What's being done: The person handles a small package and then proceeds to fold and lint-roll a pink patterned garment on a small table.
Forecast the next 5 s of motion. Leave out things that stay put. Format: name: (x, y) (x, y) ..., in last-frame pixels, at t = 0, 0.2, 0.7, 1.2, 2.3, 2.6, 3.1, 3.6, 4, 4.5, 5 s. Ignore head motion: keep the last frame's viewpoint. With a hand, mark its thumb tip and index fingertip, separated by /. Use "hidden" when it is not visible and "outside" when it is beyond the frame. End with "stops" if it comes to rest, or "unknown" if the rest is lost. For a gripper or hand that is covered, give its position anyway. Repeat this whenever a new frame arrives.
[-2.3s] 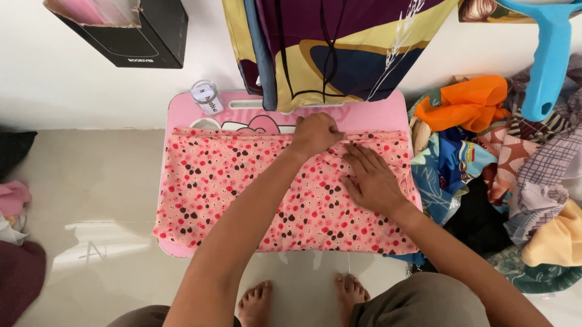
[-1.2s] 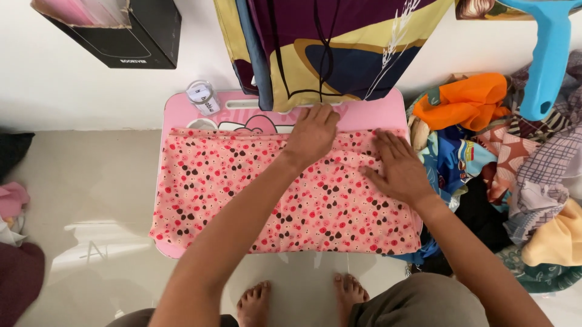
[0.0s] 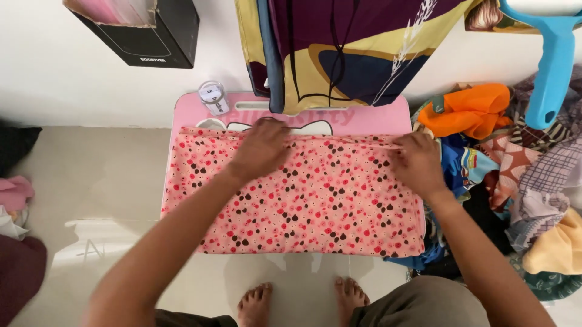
pink patterned garment: (296, 193) (300, 195) (298, 196) (300, 195) (295, 187) (293, 183) (288, 184) (293, 188) (294, 185) (289, 184) (287, 181)
left hand: (290, 149)/(291, 129) (247, 142)/(244, 135) (229, 145)/(219, 133) (219, 123)/(204, 132) (181, 206)/(174, 205) (173, 220)/(160, 202) (196, 226)/(187, 189) (223, 169)/(210, 139) (204, 160)/(185, 136) (210, 164)/(198, 136) (194, 166)/(174, 142)
right hand: (389, 155)/(393, 141) (399, 150)/(406, 143) (402, 145)/(404, 136) (405, 137)/(408, 134) (368, 197)/(376, 165) (372, 197)/(381, 164) (394, 199)/(406, 164) (370, 170)/(383, 140) (425, 167)/(437, 142) (372, 164)/(375, 135) (382, 166)/(393, 136)

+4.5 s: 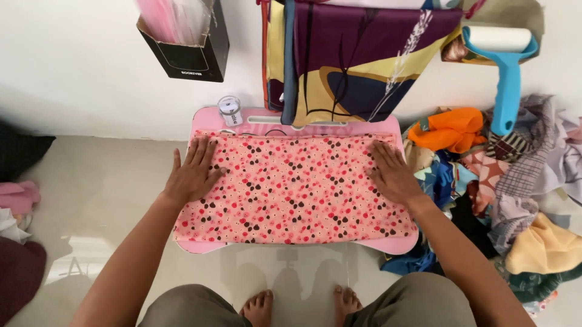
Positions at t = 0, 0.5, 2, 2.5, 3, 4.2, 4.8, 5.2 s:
pink patterned garment: (294, 188) (292, 185) (294, 183) (294, 183) (294, 183) (294, 183) (294, 183) (297, 173)
blue lint roller: (509, 69) (509, 69) (477, 73) (394, 209) (377, 131) (341, 169) (335, 188) (217, 188)
left hand: (224, 168)/(213, 143) (210, 168)/(192, 147) (247, 217)/(245, 180) (370, 263)/(379, 226) (371, 268)/(382, 228) (297, 272)/(324, 235) (216, 209)/(210, 188) (189, 214)/(182, 209)
right hand: (367, 171)/(370, 147) (376, 174)/(385, 149) (485, 99)/(512, 71) (404, 230)/(410, 207) (389, 145)/(390, 126) (349, 182)/(343, 162) (344, 194)/(335, 184) (232, 194)/(218, 187)

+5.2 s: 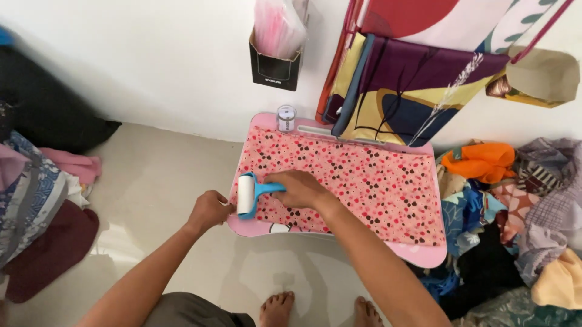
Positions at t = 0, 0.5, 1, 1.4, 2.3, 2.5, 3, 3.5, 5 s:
blue lint roller: (262, 189) (427, 210) (290, 173) (315, 172) (352, 160) (368, 172) (319, 151) (348, 145) (429, 189)
left hand: (231, 209)/(224, 205) (240, 212)/(233, 188) (276, 272)/(292, 216) (275, 274)/(291, 216) (296, 228)/(291, 210) (287, 188)/(284, 167) (280, 165)/(269, 144) (281, 163)/(269, 142) (276, 163)/(263, 138)
right hand: (280, 195)/(268, 186) (445, 221)/(434, 203) (307, 178)/(295, 168) (328, 179)/(322, 166) (366, 168)/(355, 155) (379, 187)/(372, 169) (325, 165)/(324, 152) (354, 160)/(355, 150) (428, 202)/(434, 188)

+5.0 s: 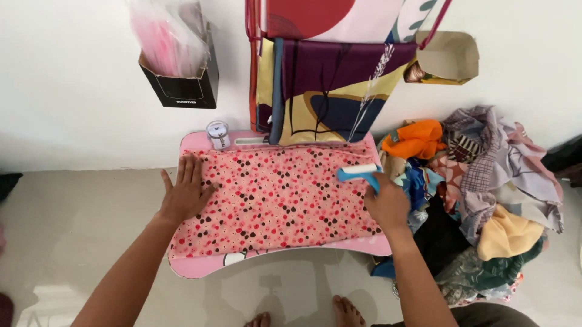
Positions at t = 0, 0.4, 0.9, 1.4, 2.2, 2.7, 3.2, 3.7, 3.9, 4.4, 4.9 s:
pink patterned garment: (277, 200) (277, 200) (277, 200) (290, 194) stops
blue lint roller: (368, 177) (386, 193) (349, 205) (201, 211) (375, 179) (217, 183) (369, 176) (250, 172) (224, 171) (383, 174) (364, 192)
left hand: (217, 182)/(199, 159) (228, 216)/(221, 187) (199, 242)/(181, 205) (176, 249)/(169, 238) (174, 212)/(176, 230) (184, 221)/(172, 204) (180, 218)/(192, 201) (184, 209)/(192, 201) (181, 208)/(190, 200) (180, 208)/(184, 201) (199, 203)/(200, 187)
right hand: (369, 189)/(373, 175) (397, 207)/(393, 190) (365, 214)/(355, 200) (220, 215)/(206, 209) (390, 187)/(383, 173) (234, 188)/(223, 178) (383, 180)/(376, 167) (264, 179)/(255, 167) (240, 177)/(230, 165) (395, 182)/(390, 169) (383, 208)/(375, 193)

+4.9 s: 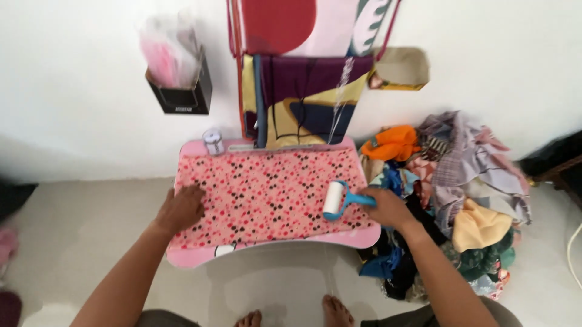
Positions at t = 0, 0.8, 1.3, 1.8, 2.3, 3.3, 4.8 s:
pink patterned garment: (271, 198) (271, 198) (271, 198) (271, 198) (271, 198) (284, 201) (327, 198)
blue lint roller: (351, 198) (417, 98) (405, 100) (412, 103) stops
left hand: (201, 207)/(202, 193) (215, 210)/(218, 199) (225, 210)/(228, 197) (214, 254)/(211, 229) (193, 237)/(177, 228) (195, 231)/(187, 238) (300, 236)/(304, 218)
right hand: (367, 211)/(360, 197) (416, 124)/(422, 114) (401, 114)/(414, 104) (396, 189)/(393, 184) (321, 236)/(317, 221) (192, 239)/(193, 228) (375, 210)/(373, 212)

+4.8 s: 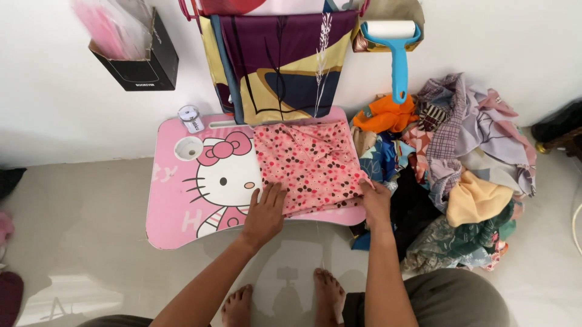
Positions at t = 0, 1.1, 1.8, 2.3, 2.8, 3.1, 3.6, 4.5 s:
pink patterned garment: (309, 168) (306, 169) (300, 171) (302, 172) (303, 172) (300, 179) (323, 182) (273, 116)
left hand: (280, 210)/(284, 191) (267, 212)/(277, 195) (261, 220)/(270, 199) (261, 220)/(270, 201) (258, 230)/(266, 215) (266, 235)/(272, 204) (247, 177)/(235, 186) (206, 130)/(214, 122)
right hand: (361, 179)/(360, 180) (359, 199)/(364, 194) (325, 151)/(333, 135) (335, 160)/(345, 146) (264, 232)/(265, 198) (272, 230)/(266, 216) (378, 141)/(375, 148) (353, 114)/(342, 126)

